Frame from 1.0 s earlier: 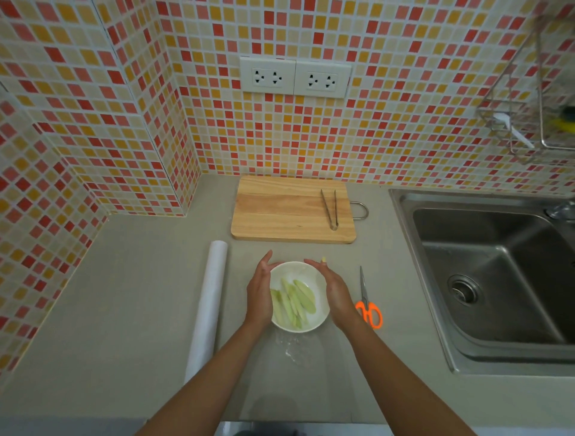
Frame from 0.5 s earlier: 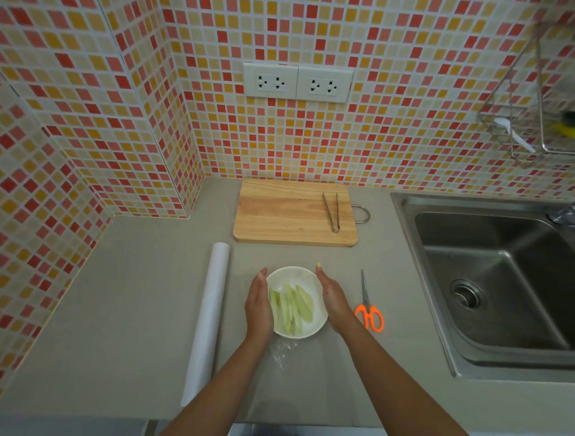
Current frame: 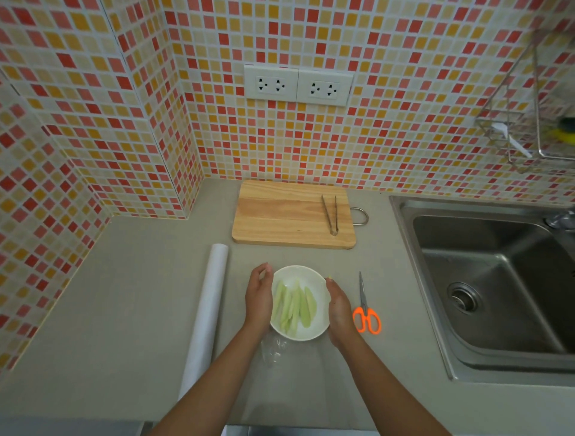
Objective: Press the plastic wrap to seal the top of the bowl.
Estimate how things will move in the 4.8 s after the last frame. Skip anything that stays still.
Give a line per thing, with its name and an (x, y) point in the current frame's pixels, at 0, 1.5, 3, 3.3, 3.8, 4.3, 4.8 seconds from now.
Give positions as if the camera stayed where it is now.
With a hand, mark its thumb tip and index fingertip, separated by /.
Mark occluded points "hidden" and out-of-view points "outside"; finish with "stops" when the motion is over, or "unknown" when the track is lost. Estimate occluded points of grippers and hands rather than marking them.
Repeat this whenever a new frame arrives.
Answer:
white bowl of green vegetable slices covered in plastic wrap: (299, 303) (299, 289) (300, 285) (301, 284) (299, 277) (297, 282) (304, 277)
left hand: (269, 268)/(271, 265) (268, 258)/(286, 273) (269, 258)/(285, 272) (270, 256)/(286, 270) (261, 255)/(279, 268) (259, 248)/(274, 271) (254, 250)/(278, 257)
right hand: (325, 281)/(316, 284) (320, 267)/(308, 272) (331, 265)/(312, 270) (331, 266)/(311, 271) (327, 259)/(310, 261) (333, 258)/(303, 276) (335, 258)/(322, 270)

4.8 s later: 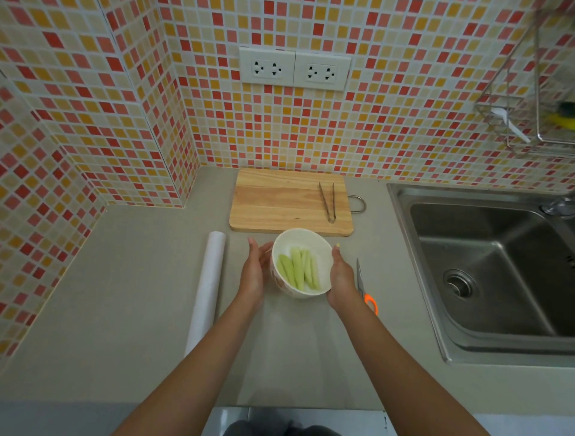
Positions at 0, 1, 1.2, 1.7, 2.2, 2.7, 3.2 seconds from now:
left hand: (251, 237)/(276, 244) (260, 245)/(275, 246) (269, 244)/(279, 241) (267, 246)/(277, 241) stops
right hand: (332, 245)/(319, 257) (326, 251)/(313, 250) (326, 250)/(314, 248) (324, 248)/(312, 242) (324, 251)/(318, 243) (324, 252)/(313, 245) (324, 249)/(309, 247)

